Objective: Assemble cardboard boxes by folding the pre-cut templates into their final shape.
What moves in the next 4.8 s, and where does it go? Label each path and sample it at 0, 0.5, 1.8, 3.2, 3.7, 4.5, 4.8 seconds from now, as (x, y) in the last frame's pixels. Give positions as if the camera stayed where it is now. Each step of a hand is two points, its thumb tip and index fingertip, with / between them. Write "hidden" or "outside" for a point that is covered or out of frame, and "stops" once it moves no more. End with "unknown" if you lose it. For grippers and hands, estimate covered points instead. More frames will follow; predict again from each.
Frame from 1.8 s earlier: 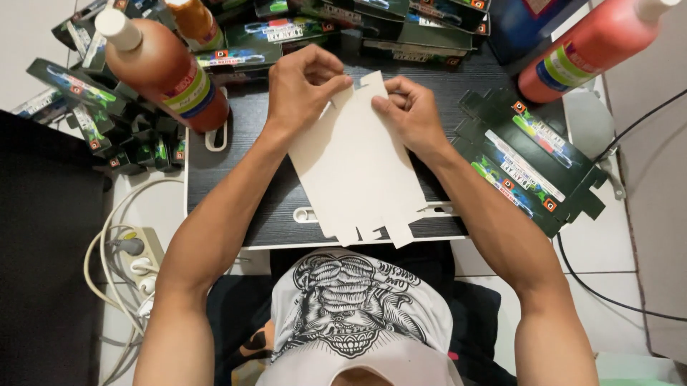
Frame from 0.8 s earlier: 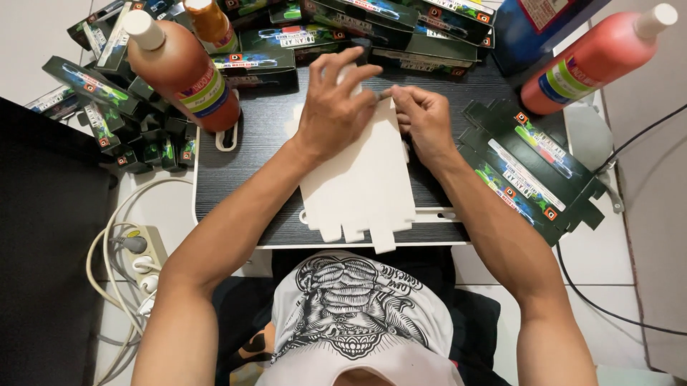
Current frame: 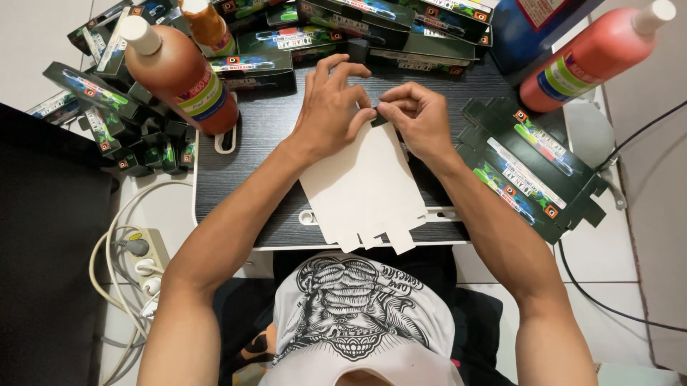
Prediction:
white die-cut cardboard box template: (357, 172) (356, 170) (361, 164) (383, 107) (397, 101) (361, 166) (351, 157)
left hand: (375, 114)/(364, 111) (373, 113)/(363, 111) (381, 94)/(362, 108) (348, 60)/(306, 28) (336, 69)/(342, 63) (361, 94)/(360, 68) (359, 93)/(349, 80)
right hand: (378, 106)/(383, 101) (380, 102)/(385, 108) (375, 111)/(395, 102) (445, 68)/(464, 42) (494, 88)/(524, 39) (379, 133)/(380, 127) (379, 130)/(382, 118)

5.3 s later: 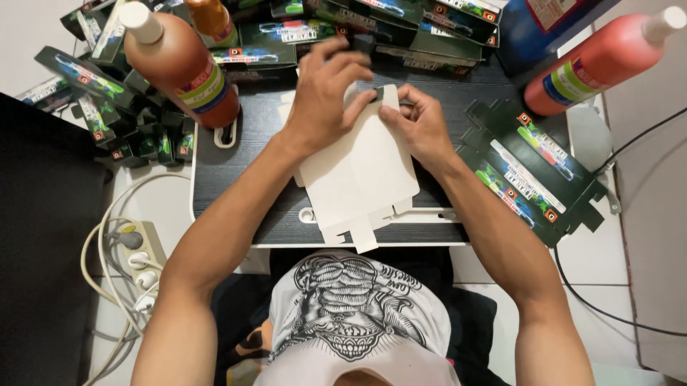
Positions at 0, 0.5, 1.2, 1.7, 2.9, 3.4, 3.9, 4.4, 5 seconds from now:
white die-cut cardboard box template: (354, 159) (359, 171) (359, 161) (358, 166) (361, 154) (366, 158) (371, 160) (372, 164) (374, 158)
left hand: (376, 94)/(371, 77) (372, 101)/(359, 105) (370, 78)/(362, 76) (377, 96)/(362, 103) (372, 99)/(354, 49) (365, 95)/(352, 84) (375, 106)/(369, 92) (368, 105)/(360, 110) (381, 105)/(364, 92)
right hand: (380, 110)/(389, 108) (385, 98)/(386, 107) (380, 109)/(383, 105) (378, 107)/(384, 94) (385, 108)/(399, 94) (388, 98)/(393, 94) (393, 99)/(402, 97) (382, 110)/(394, 112) (404, 86)/(397, 89)

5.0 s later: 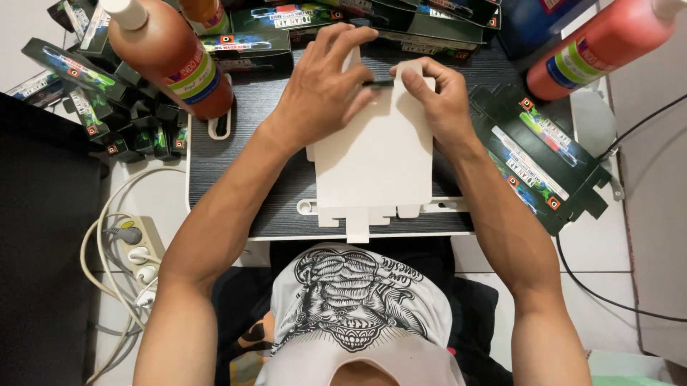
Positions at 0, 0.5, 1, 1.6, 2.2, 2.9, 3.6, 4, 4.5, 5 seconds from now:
white die-cut cardboard box template: (372, 148) (374, 148) (373, 149) (371, 151) (378, 146) (382, 151) (380, 161) (379, 160) (378, 148) (383, 156)
left hand: (379, 92)/(362, 79) (382, 91)/(366, 72) (376, 91)/(364, 89) (378, 95)/(359, 92) (367, 91)/(336, 5) (360, 108)/(362, 87) (365, 107)/(356, 97) (367, 107)/(360, 96) (358, 70)/(346, 17) (376, 112)/(371, 90)
right hand: (403, 73)/(396, 75) (387, 91)/(402, 79) (382, 93)/(398, 85) (386, 85)/(400, 76) (398, 82)/(414, 64) (399, 82)/(411, 71) (387, 92)/(400, 76) (389, 94)/(401, 78) (400, 81)/(414, 69) (400, 84)/(412, 70)

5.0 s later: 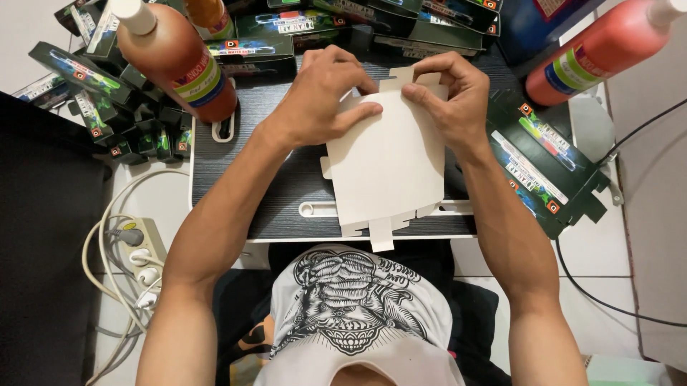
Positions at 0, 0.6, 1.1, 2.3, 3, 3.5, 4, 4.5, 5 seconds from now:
white die-cut cardboard box template: (386, 157) (385, 160) (385, 148) (383, 147) (382, 152) (384, 155) (382, 155) (387, 133) (401, 141)
left hand: (380, 113)/(374, 92) (373, 104)/(364, 103) (371, 80)/(338, 45) (377, 78)/(369, 57) (365, 65)/(366, 51) (370, 71)/(366, 76) (372, 72)/(366, 60) (361, 71)/(345, 19) (372, 87)/(366, 79)
right hand: (404, 86)/(415, 72) (397, 91)/(409, 77) (406, 81)/(420, 70) (403, 81)/(414, 73) (396, 86)/(407, 76) (396, 89)/(405, 81) (397, 88)/(407, 78) (416, 68)/(431, 57) (423, 68)/(435, 56)

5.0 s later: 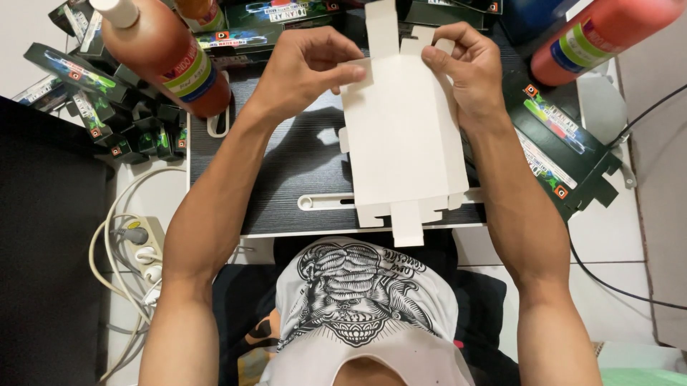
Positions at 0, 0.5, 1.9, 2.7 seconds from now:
white die-cut cardboard box template: (401, 129) (397, 135) (385, 127) (384, 108)
left hand: (368, 73)/(362, 65) (365, 83)/(354, 73) (358, 56)/(352, 78) (358, 74)/(367, 60)
right hand: (422, 51)/(434, 39) (412, 61)/(426, 47) (412, 55)/(428, 44) (424, 51)/(448, 16)

